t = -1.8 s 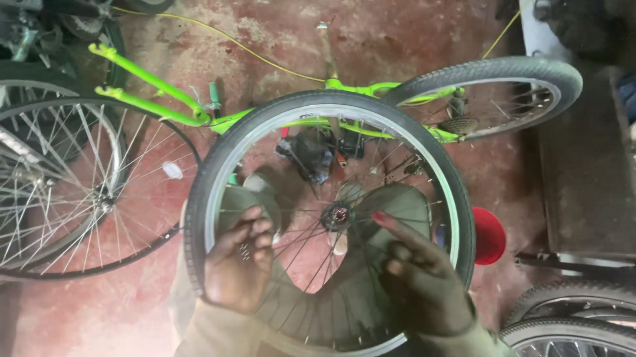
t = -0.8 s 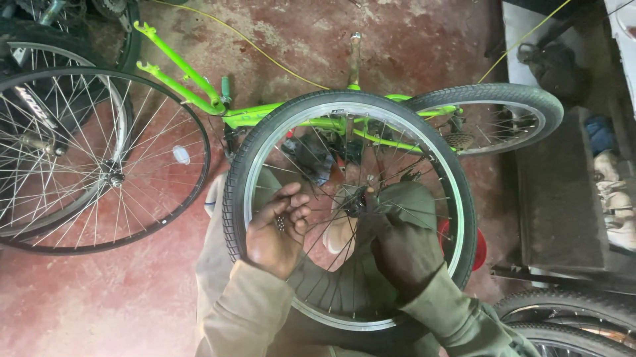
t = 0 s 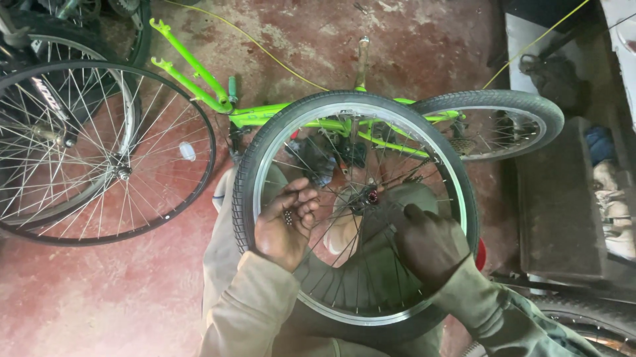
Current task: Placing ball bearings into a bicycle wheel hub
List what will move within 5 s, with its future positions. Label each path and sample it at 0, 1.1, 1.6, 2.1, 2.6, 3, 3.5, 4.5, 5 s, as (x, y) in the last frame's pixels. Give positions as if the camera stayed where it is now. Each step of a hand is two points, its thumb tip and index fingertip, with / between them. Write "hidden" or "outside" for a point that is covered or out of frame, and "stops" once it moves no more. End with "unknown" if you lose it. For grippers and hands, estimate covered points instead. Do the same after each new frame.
right hand: (410, 226)/(398, 209) (404, 217)/(371, 188) (394, 213)/(377, 195) (375, 239)/(373, 192) (362, 236)/(375, 190) (373, 238)/(372, 192) (381, 231)/(376, 191) (393, 234)/(371, 198) (399, 216)/(379, 188)

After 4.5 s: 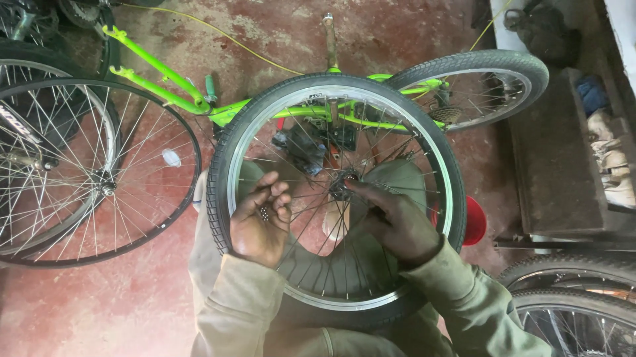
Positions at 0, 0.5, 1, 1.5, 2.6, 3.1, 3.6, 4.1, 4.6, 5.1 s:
right hand: (375, 222)/(347, 188) (378, 202)/(353, 177) (378, 199)/(349, 177) (365, 211)/(355, 191) (343, 214)/(348, 173) (352, 214)/(344, 180) (349, 222)/(349, 180) (314, 215)/(347, 177) (331, 221)/(343, 173) (323, 206)/(348, 168)

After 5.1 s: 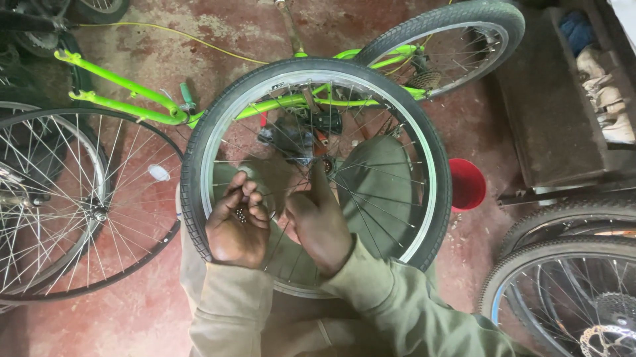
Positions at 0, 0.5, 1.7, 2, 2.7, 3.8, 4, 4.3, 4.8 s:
left hand: (236, 197)/(240, 175) (235, 194)/(238, 174) (238, 194)/(241, 172) (236, 195)/(241, 173) (235, 197)/(240, 173) (235, 196)/(240, 173) (237, 196)/(242, 173) (233, 195)/(238, 173) (200, 189)/(237, 167)
right hand: (290, 204)/(313, 159) (296, 191)/(316, 154) (296, 203)/(330, 159) (291, 203)/(328, 159) (317, 208)/(325, 165) (346, 186)/(326, 168) (346, 176)/(330, 161) (349, 161)/(337, 163) (341, 211)/(323, 164)

